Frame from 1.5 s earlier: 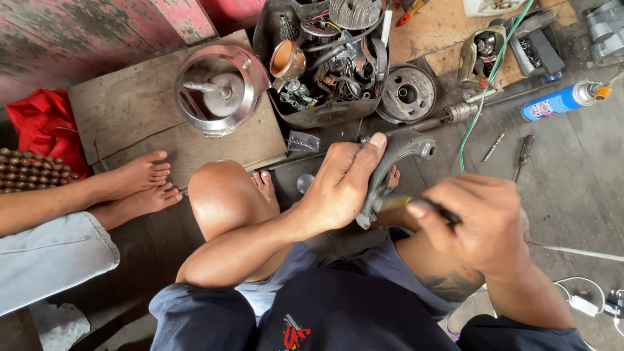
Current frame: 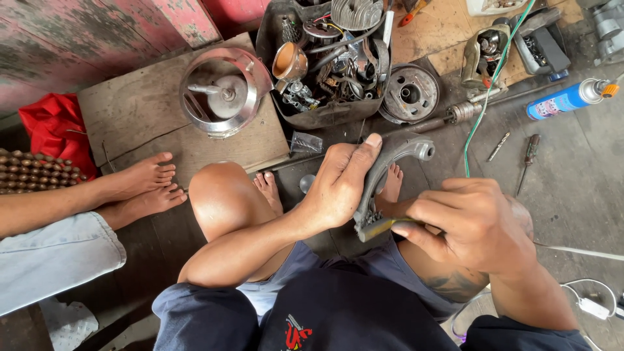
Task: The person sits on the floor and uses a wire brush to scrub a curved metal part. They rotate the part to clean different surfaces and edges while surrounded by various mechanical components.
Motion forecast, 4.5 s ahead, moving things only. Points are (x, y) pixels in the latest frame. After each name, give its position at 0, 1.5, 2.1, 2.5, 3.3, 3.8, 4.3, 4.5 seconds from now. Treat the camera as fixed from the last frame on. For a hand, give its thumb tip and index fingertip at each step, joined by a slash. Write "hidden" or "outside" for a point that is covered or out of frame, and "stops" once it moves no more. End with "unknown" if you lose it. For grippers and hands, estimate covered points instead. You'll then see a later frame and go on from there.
curved grey metal brake shoe: (382, 164) (386, 154) stops
yellow-handled wire brush: (398, 223) (439, 158) (423, 181) (430, 162) (436, 156) (434, 151) (447, 144) (439, 161)
left hand: (375, 135)/(379, 192) (365, 161)/(356, 199) (352, 158)/(359, 201) (368, 157)/(351, 196) (366, 160)/(355, 197) (362, 154)/(345, 197) (369, 163)/(390, 193) (365, 162)/(381, 187)
right hand: (395, 224)/(420, 223) (442, 161)/(463, 191) (429, 180)/(440, 194) (434, 166)/(459, 190) (446, 159)/(457, 183) (445, 156)/(463, 184) (457, 148)/(471, 183) (446, 166)/(457, 188)

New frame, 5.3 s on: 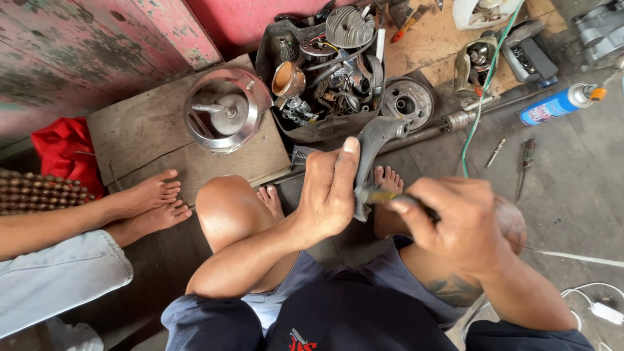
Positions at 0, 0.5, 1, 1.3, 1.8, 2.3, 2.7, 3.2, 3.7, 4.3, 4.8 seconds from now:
curved grey metal brake shoe: (370, 151) (366, 154) (364, 161) (364, 163) (368, 170) (371, 166) (365, 162) (357, 134) (339, 141) (338, 149) (329, 150)
yellow-handled wire brush: (398, 199) (399, 180) (402, 178) (389, 203) (390, 210) (392, 198) (392, 210) (439, 155) (411, 164) (415, 160) (402, 170)
left hand: (342, 143)/(356, 190) (353, 135)/(338, 184) (355, 139)/(340, 188) (355, 138)/(335, 181) (364, 143)/(343, 187) (365, 142)/(352, 186) (357, 134)/(369, 183) (337, 118)/(374, 127) (368, 147)/(361, 128) (372, 148)/(367, 131) (373, 144)/(362, 127)
right hand: (398, 199)/(410, 209) (405, 183)/(422, 193) (407, 180)/(427, 191) (389, 206)/(411, 209) (390, 210)/(415, 211) (393, 193)/(422, 206) (388, 211)/(413, 214) (447, 164)/(432, 182) (413, 175)/(408, 196) (413, 174)/(421, 197) (406, 180)/(406, 203)

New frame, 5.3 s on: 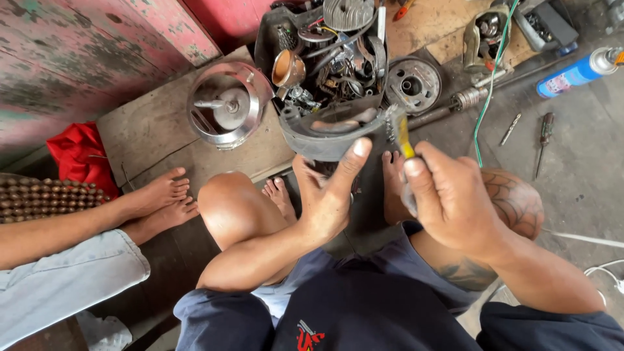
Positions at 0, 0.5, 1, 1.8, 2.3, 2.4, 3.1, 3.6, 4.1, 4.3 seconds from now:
curved grey metal brake shoe: (329, 143) (321, 139) (324, 142) (328, 139) (326, 135) (330, 134) (326, 134) (325, 128) (326, 128) (341, 151)
yellow-handled wire brush: (408, 150) (398, 156) (406, 147) (407, 149) (401, 161) (410, 148) (404, 155) (408, 159) (386, 179) (451, 150)
left hand: (380, 139)/(364, 121) (373, 129)/(352, 112) (366, 133)/(350, 123) (366, 139)/(358, 132) (364, 134)/(351, 124) (369, 139)/(358, 131) (377, 124)/(358, 120) (357, 130)/(352, 114) (359, 131)/(363, 116) (378, 180)/(380, 148)
right hand: (411, 157)/(409, 190) (401, 163)/(403, 194) (410, 155)/(408, 185) (416, 153)/(413, 185) (408, 167)/(407, 197) (418, 151)/(414, 184) (406, 167)/(405, 193) (412, 169)/(418, 195) (389, 190)/(394, 204) (453, 155)/(442, 180)

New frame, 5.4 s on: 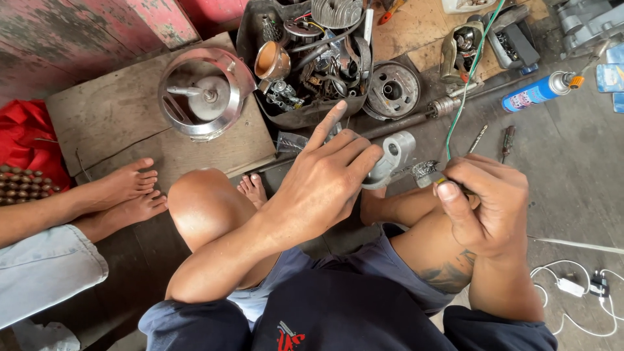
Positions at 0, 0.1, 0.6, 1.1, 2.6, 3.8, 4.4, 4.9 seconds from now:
curved grey metal brake shoe: (383, 168) (387, 166) (393, 191) (392, 194) (394, 195) (390, 187) (394, 190) (394, 195)
yellow-handled wire brush: (442, 179) (445, 180) (462, 184) (458, 187) (451, 193) (445, 182) (451, 176) (446, 191)
left hand: (342, 169)/(368, 162) (349, 172)/(374, 163) (408, 209)/(384, 179) (367, 175)/(373, 177) (393, 208)/(383, 188) (388, 202)/(380, 174) (391, 204)/(381, 183) (394, 209)/(387, 176)
right hand: (445, 182)/(451, 199) (448, 182)/(448, 197) (458, 188)/(460, 180) (445, 195)/(455, 184) (444, 200)/(454, 195) (438, 184)/(464, 197) (450, 180)/(471, 195) (443, 198)/(466, 204)

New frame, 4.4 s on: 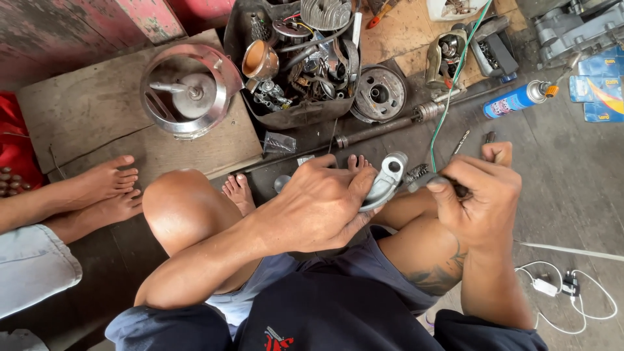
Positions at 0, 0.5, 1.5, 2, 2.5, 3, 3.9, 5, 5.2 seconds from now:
curved grey metal brake shoe: (378, 191) (378, 196) (383, 203) (368, 188) (380, 211) (375, 201) (373, 197) (369, 180) (374, 184)
yellow-handled wire brush: (434, 178) (429, 193) (473, 163) (433, 182) (431, 186) (431, 199) (420, 196) (425, 180) (431, 172)
left hand: (375, 205)/(366, 184) (378, 210)/(372, 177) (385, 233)/(367, 209) (387, 208)/(389, 187) (389, 237)/(397, 209) (387, 225)/(391, 201) (388, 218)/(383, 197) (388, 198)/(368, 192) (392, 205)/(396, 163)
right hand: (432, 182)/(452, 197) (426, 199)/(447, 206) (479, 170)/(467, 180) (423, 176)/(447, 198) (414, 182)/(443, 199) (424, 201)/(430, 199) (415, 199)/(437, 207) (422, 184)/(452, 202) (430, 175)/(469, 201)

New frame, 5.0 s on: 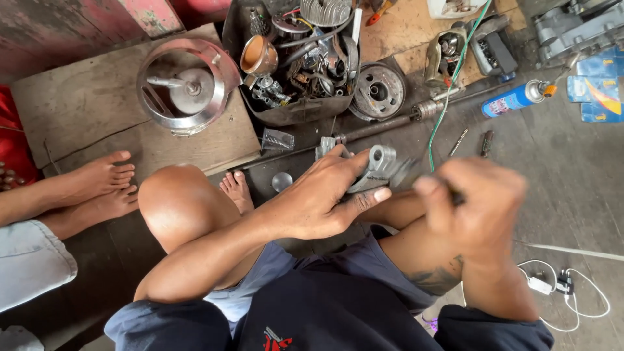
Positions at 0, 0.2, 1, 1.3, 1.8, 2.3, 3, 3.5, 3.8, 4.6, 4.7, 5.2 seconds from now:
yellow-handled wire brush: (424, 177) (430, 169) (406, 178) (424, 155) (411, 180) (416, 165) (422, 171) (406, 173) (398, 180) (405, 177) (397, 182) (405, 184)
left hand: (387, 195)/(367, 189) (391, 202)/(395, 160) (382, 185)/(376, 188) (385, 189)/(371, 187) (383, 190)/(361, 193) (381, 193)/(371, 185) (376, 199)/(364, 187) (372, 188)/(361, 175) (375, 190)/(363, 175) (379, 187)/(368, 171) (378, 194)/(368, 178) (382, 196)/(370, 183)
right hand: (421, 182)/(451, 200) (430, 173)/(467, 199) (399, 174)/(432, 197) (420, 152)/(456, 184) (407, 179)/(435, 202) (414, 164)/(434, 187) (416, 171)/(435, 197) (405, 171)/(427, 195) (399, 171)/(426, 199) (401, 177)/(425, 196) (391, 178)/(418, 200) (401, 185)/(424, 201)

